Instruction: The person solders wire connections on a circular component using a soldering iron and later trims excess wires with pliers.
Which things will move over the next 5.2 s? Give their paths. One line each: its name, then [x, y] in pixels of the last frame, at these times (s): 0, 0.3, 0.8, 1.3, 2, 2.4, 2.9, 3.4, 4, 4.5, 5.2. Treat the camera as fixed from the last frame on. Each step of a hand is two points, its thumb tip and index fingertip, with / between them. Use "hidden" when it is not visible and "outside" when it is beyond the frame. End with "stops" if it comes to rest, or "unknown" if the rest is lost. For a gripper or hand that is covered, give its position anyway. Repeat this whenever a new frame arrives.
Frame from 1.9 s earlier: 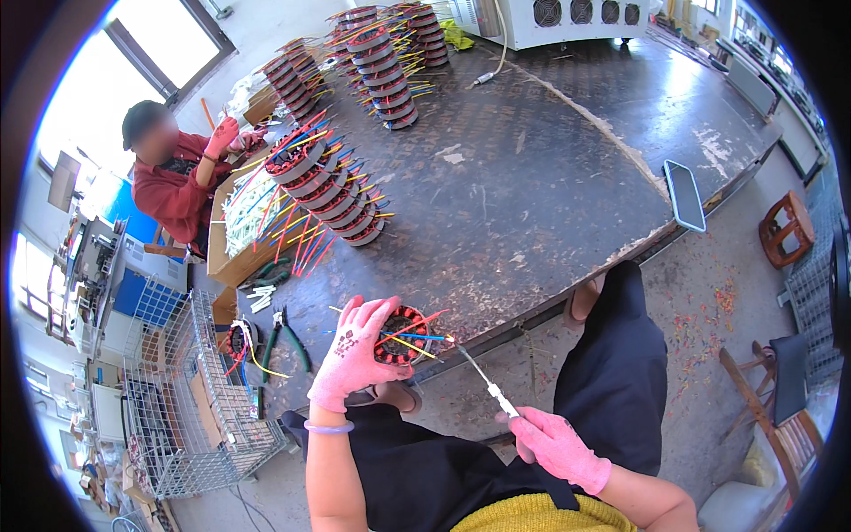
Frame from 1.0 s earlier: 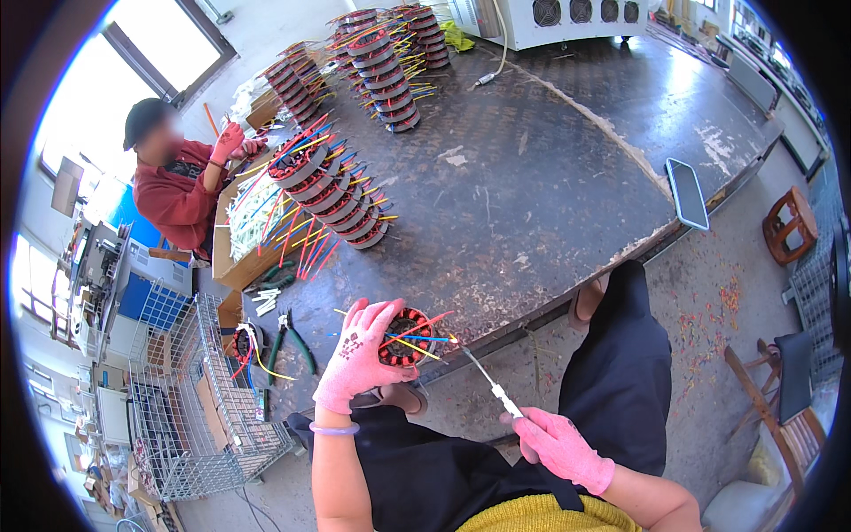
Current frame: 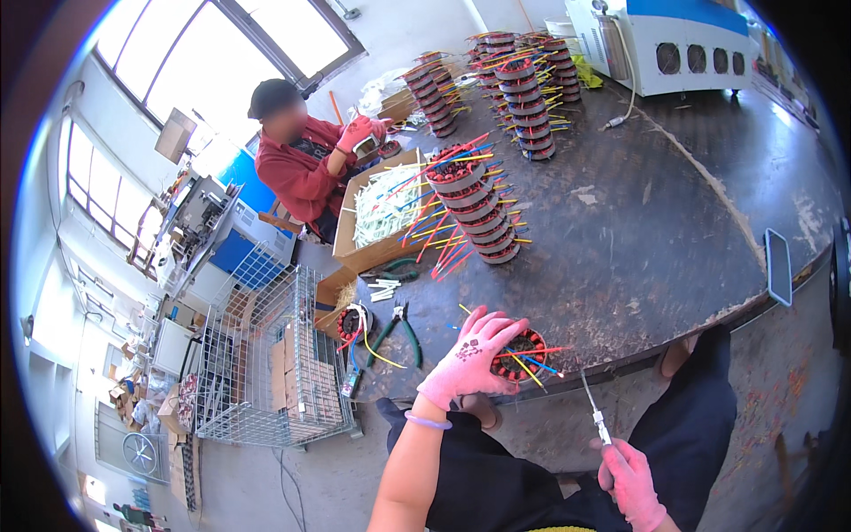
right hand: [607, 447]/[591, 448] [606, 445]/[590, 452] [608, 445]/[590, 448] [609, 445]/[593, 449] [611, 444]/[593, 445] [611, 444]/[592, 446] [616, 440]/[604, 458] [616, 440]/[603, 456] [616, 442]/[597, 452] [615, 441]/[597, 451] [616, 441]/[613, 470]

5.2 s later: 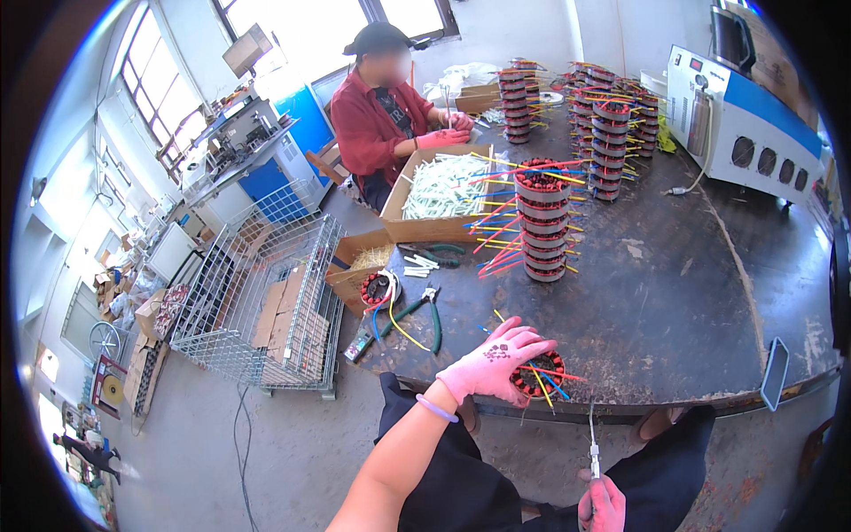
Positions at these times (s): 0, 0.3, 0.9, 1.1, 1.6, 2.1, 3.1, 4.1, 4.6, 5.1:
right hand: [598, 478]/[587, 503] [598, 478]/[587, 503] [599, 478]/[587, 503] [599, 478]/[586, 503] [597, 479]/[578, 494] [593, 480]/[578, 495] [598, 480]/[578, 485] [583, 488]/[569, 482] stops

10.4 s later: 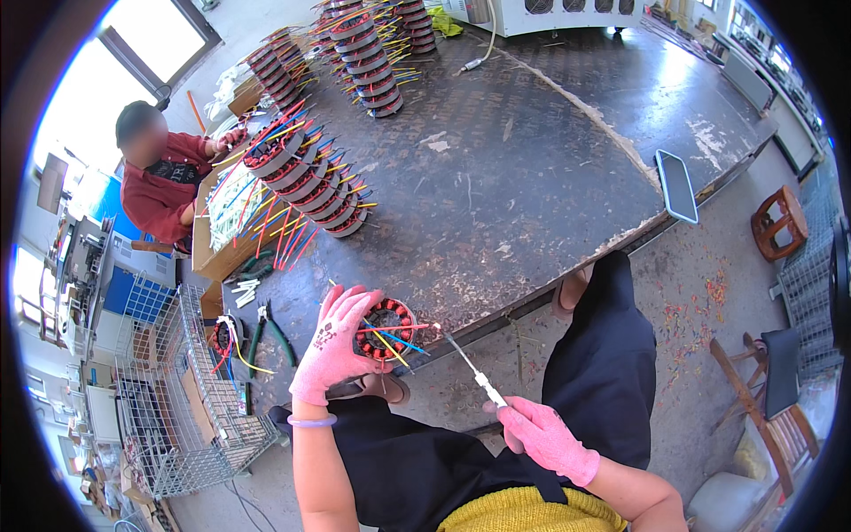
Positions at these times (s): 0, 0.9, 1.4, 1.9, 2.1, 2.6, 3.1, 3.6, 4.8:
round wound stator with colored wires: [383, 330] [382, 330] [386, 330] [208, 204] [227, 132] [267, 137] [266, 130] stops
slim metal soldering torch: [488, 387] [486, 386] [498, 383] [542, 337] [543, 331] [545, 310] [535, 321] [487, 370] [494, 226]
left hand: [388, 366]/[380, 295] [386, 365]/[379, 295] [392, 363]/[385, 291] [244, 245]/[201, 166] [252, 160]/[218, 109] [275, 165]/[259, 110] [273, 191]/[228, 117] [448, 342]/[479, 354] [361, 301]/[350, 292]
right hand: [503, 411]/[485, 411] [502, 409]/[484, 411] [511, 406]/[491, 406] [563, 363]/[557, 390] [559, 355]/[542, 381] [561, 337]/[557, 367] [557, 351]/[533, 360] [517, 393]/[480, 404] [510, 414]/[510, 410]

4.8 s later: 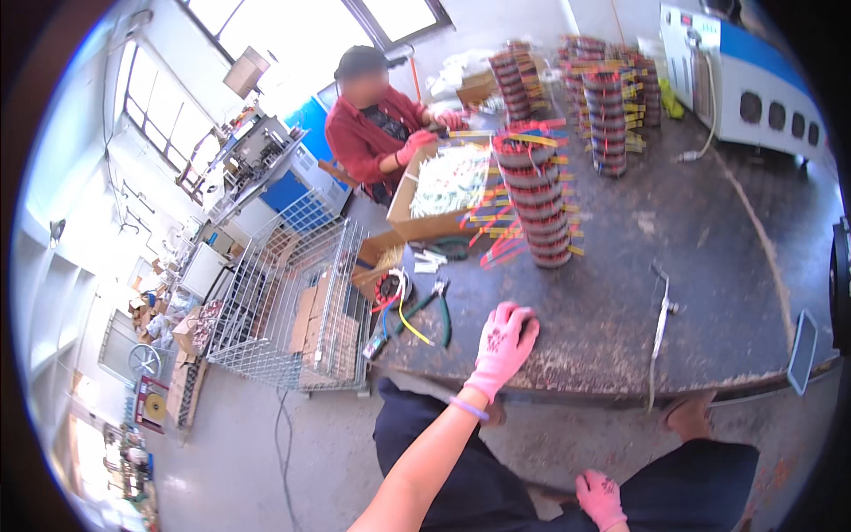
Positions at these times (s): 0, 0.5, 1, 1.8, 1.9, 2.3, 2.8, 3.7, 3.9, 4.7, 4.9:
right hand: [579, 482]/[581, 478] [572, 476]/[574, 468] [582, 471]/[583, 464] [591, 468]/[587, 455] [585, 471]/[584, 457] [581, 476]/[579, 462] [577, 480]/[577, 466] stops

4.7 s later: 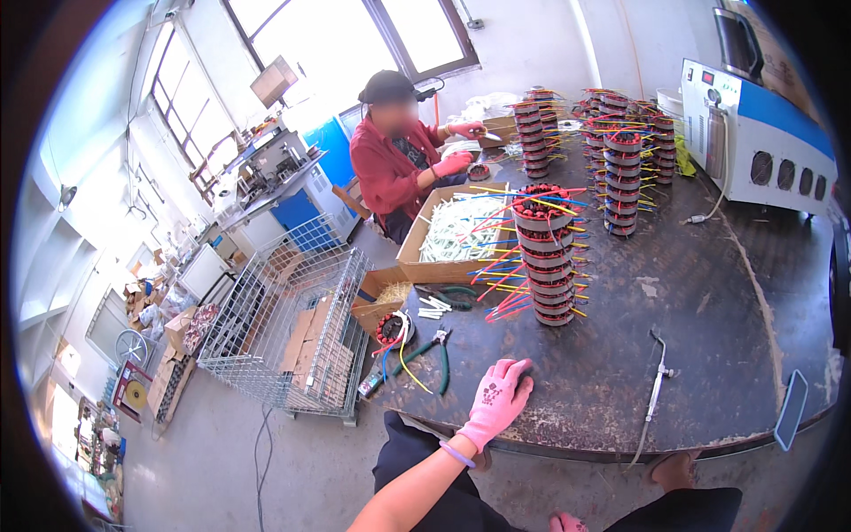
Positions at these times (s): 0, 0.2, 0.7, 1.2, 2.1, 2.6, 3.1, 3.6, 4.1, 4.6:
green-handled cutting pliers: [436, 350] [436, 350] [436, 350] [436, 350] [436, 350] [436, 350] [436, 350] [436, 350] [453, 351] [518, 431]
left hand: [530, 382]/[526, 361] [529, 381]/[525, 360] [529, 382]/[526, 362] [532, 383]/[528, 361] [535, 383]/[531, 360] [533, 383]/[528, 361] [533, 383]/[530, 362] [439, 366]/[441, 350] [443, 348]/[438, 336] [524, 425]/[513, 412]
right hand: outside/[553, 519] [549, 530]/[549, 516] [550, 531]/[551, 520] [553, 531]/[552, 519] [556, 529]/[555, 519] [555, 530]/[553, 516] [556, 528]/[557, 516] [570, 500]/[571, 485] [525, 464]/[530, 442] [492, 454]/[554, 398]

